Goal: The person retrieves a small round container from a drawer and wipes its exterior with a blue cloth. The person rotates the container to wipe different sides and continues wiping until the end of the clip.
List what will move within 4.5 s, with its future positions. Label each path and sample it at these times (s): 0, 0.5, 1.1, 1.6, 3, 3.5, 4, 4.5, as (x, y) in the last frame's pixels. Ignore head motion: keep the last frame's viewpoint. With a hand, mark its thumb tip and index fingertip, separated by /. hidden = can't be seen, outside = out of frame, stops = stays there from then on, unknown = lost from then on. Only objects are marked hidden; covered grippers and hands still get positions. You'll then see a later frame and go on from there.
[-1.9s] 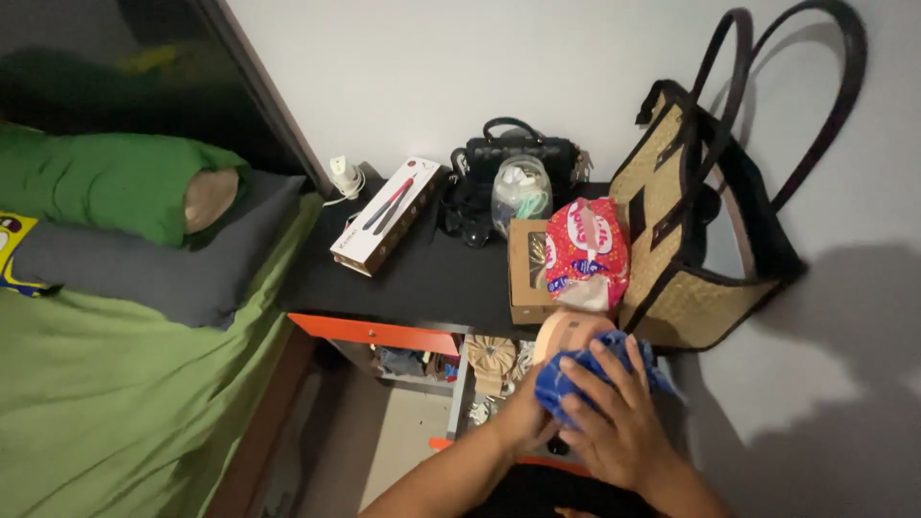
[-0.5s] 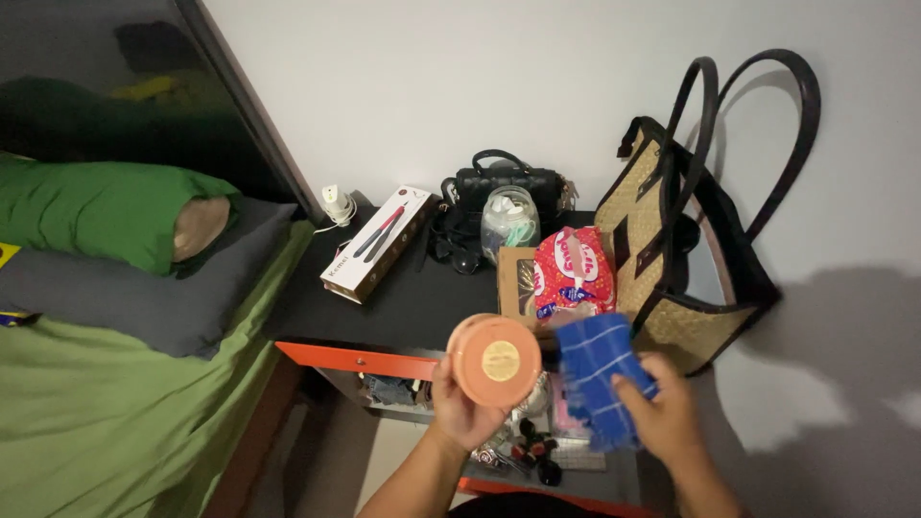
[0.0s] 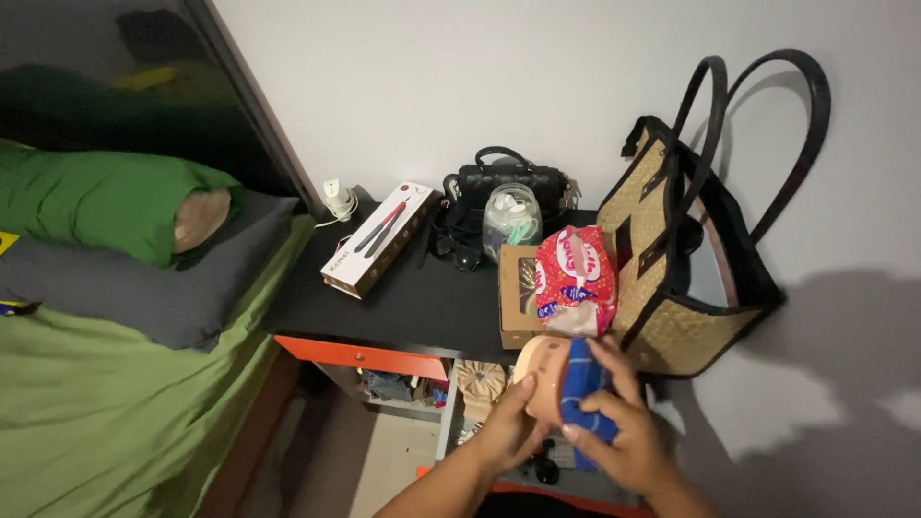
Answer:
round peach container: (548, 377) (546, 351) (550, 355) (540, 348) (546, 358) (559, 371) stops
blue checked cloth: (586, 399) (586, 327) (582, 361) (551, 382) (617, 360) (614, 341) (614, 327) (606, 334)
left hand: (533, 376)/(586, 365) (532, 351)/(575, 323) (534, 357)/(575, 330) (513, 345)/(559, 331) (494, 339)/(539, 317) (537, 369)/(591, 343) (540, 372)/(573, 336) (538, 376)/(551, 318)
right hand: (569, 428)/(584, 423) (578, 328)/(591, 278) (574, 370)/(582, 317) (537, 404)/(539, 361) (615, 356)/(620, 318) (600, 362)/(594, 344) (601, 358)/(590, 337) (594, 359)/(584, 339)

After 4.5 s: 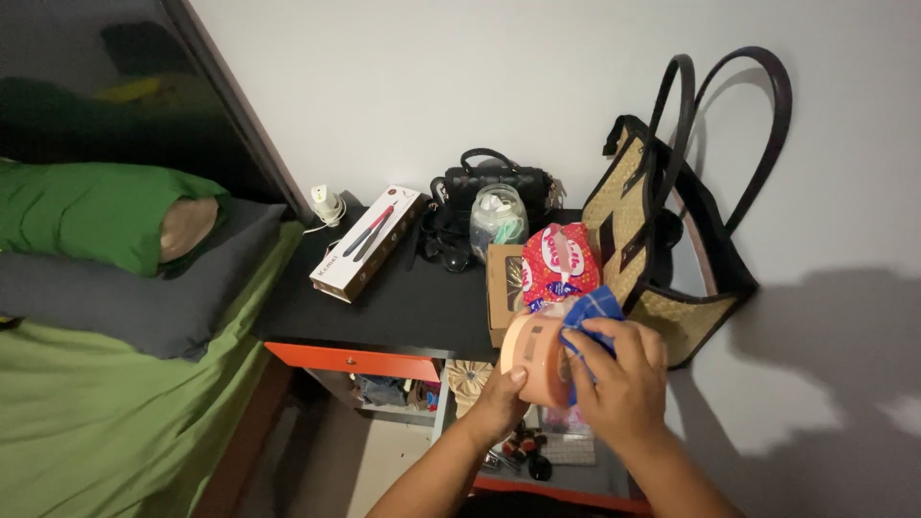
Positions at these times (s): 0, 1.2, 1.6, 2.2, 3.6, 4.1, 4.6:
round peach container: (541, 361) (531, 355) (532, 342) (518, 351) (519, 347) (521, 347) (528, 343)
blue checked cloth: (590, 325) (574, 356) (533, 385) (554, 374) (552, 389) (554, 391) (534, 400)
left hand: (524, 369)/(537, 312) (519, 360)/(560, 327) (499, 358)/(542, 324) (494, 352)/(534, 311) (499, 357)/(522, 302) (502, 357)/(546, 339) (487, 338)/(539, 334)
right hand: (579, 350)/(569, 331) (567, 381)/(555, 360) (521, 422)/(519, 368) (544, 383)/(545, 336) (550, 398)/(537, 343) (549, 398)/(536, 346) (533, 419)/(516, 376)

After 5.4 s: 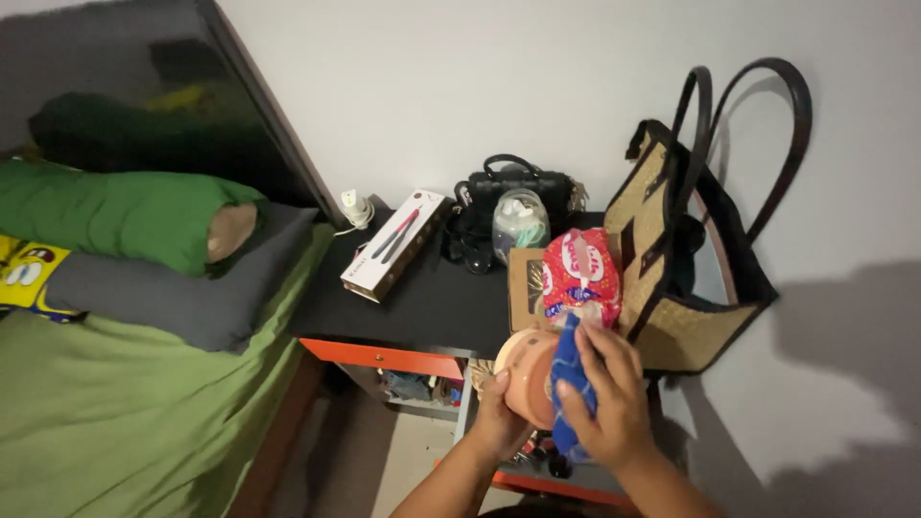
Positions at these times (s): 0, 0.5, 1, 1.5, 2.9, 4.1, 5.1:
round peach container: (534, 376) (501, 391) (467, 405) (460, 436) (480, 415) (476, 403) (484, 424)
blue checked cloth: (571, 386) (519, 430) (504, 467) (507, 451) (522, 445) (503, 438) (506, 453)
left hand: (507, 370)/(559, 341) (471, 391)/(509, 349) (417, 406)/(459, 357) (420, 436)/(458, 378) (485, 461)/(451, 375) (482, 439)/(455, 368) (470, 441)/(477, 380)
right hand: (567, 382)/(577, 331) (528, 456)/(500, 408) (519, 491)/(485, 450) (518, 466)/(490, 418) (514, 446)/(517, 385) (470, 500)/(515, 434) outside/(512, 460)

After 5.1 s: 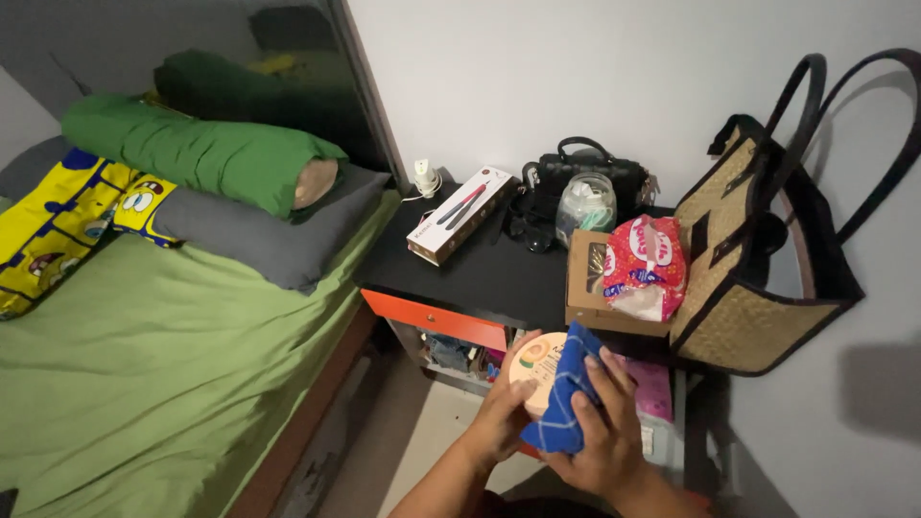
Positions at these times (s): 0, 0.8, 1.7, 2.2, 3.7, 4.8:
round peach container: (544, 374) (552, 386) (545, 414) (564, 373) (564, 382) (594, 350)
blue checked cloth: (570, 393) (607, 374) (589, 397) (619, 381) (615, 382) (647, 354)
left hand: (532, 384)/(540, 336) (538, 387)/(524, 351) (540, 418)/(545, 366) (567, 406)/(530, 347) (551, 398)/(547, 335) (566, 363)/(567, 315)
right hand: (541, 451)/(578, 397) (581, 397)/(618, 345) (568, 418)/(580, 352) (590, 408)/(639, 356) (591, 407)/(623, 345) (620, 368)/(660, 326)

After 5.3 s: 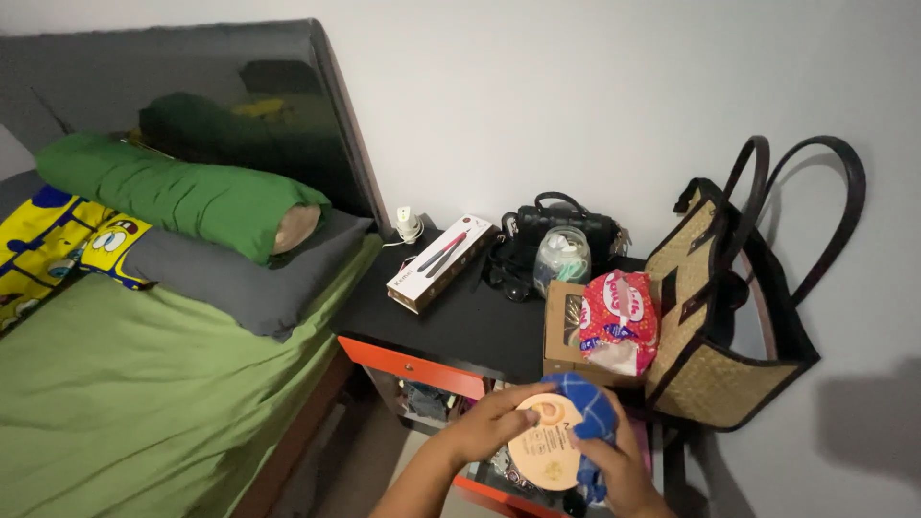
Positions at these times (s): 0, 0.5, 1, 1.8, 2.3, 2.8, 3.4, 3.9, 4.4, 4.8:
round peach container: (548, 440) (573, 400) (555, 412) (543, 410) (528, 399) (535, 404) (538, 423) (526, 396) (537, 418) (521, 396)
blue checked cloth: (590, 420) (623, 401) (592, 395) (569, 405) (554, 421) (547, 430) stops
left hand: (535, 414)/(555, 390) (555, 410)/(546, 366) (520, 395)/(542, 367) (518, 390)/(542, 373) (501, 375)/(533, 363) (506, 387)/(530, 369) (523, 393)/(556, 380) (496, 375)/(521, 358) (522, 395)/(547, 373) (489, 373)/(515, 355)
right hand: (572, 436)/(578, 390) (601, 407)/(624, 376) (581, 422)/(601, 361) (561, 447)/(564, 387) (557, 465)/(545, 406) (549, 480)/(532, 420) (551, 469)/(542, 404) (554, 469)/(538, 414) stops

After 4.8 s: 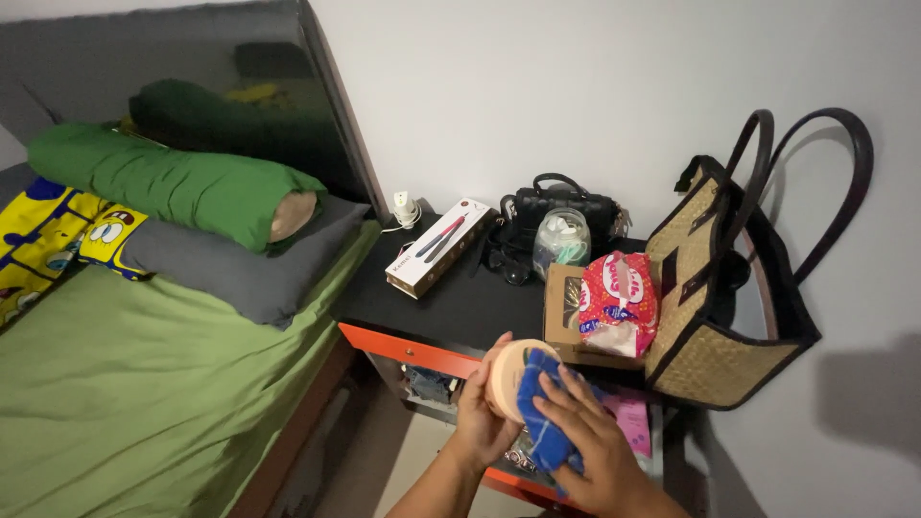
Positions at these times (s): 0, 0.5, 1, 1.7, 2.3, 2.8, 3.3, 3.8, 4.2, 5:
round peach container: (520, 380) (545, 396) (529, 390) (535, 399) (526, 385) (538, 386) (528, 381) (532, 380) (536, 385) (524, 388)
blue checked cloth: (545, 409) (538, 417) (558, 400) (552, 406) (555, 404) (545, 417) (547, 413) (549, 416) (562, 400) (544, 418)
left hand: (487, 358)/(513, 339) (516, 381)/(538, 361) (505, 371)/(530, 346) (518, 377)/(545, 357) (498, 366)/(521, 341) (509, 372)/(527, 346) (498, 364)/(515, 339) (501, 363)/(520, 342) (510, 367)/(530, 345) (492, 368)/(516, 349)
right hand: (554, 452)/(534, 400) (538, 463)/(528, 409) (547, 444)/(548, 385) (554, 452)/(543, 394) (549, 447)/(546, 390) (545, 462)/(534, 404) (547, 456)/(536, 401) (540, 459)/(534, 405) (554, 442)/(556, 383) (547, 461)/(530, 410)

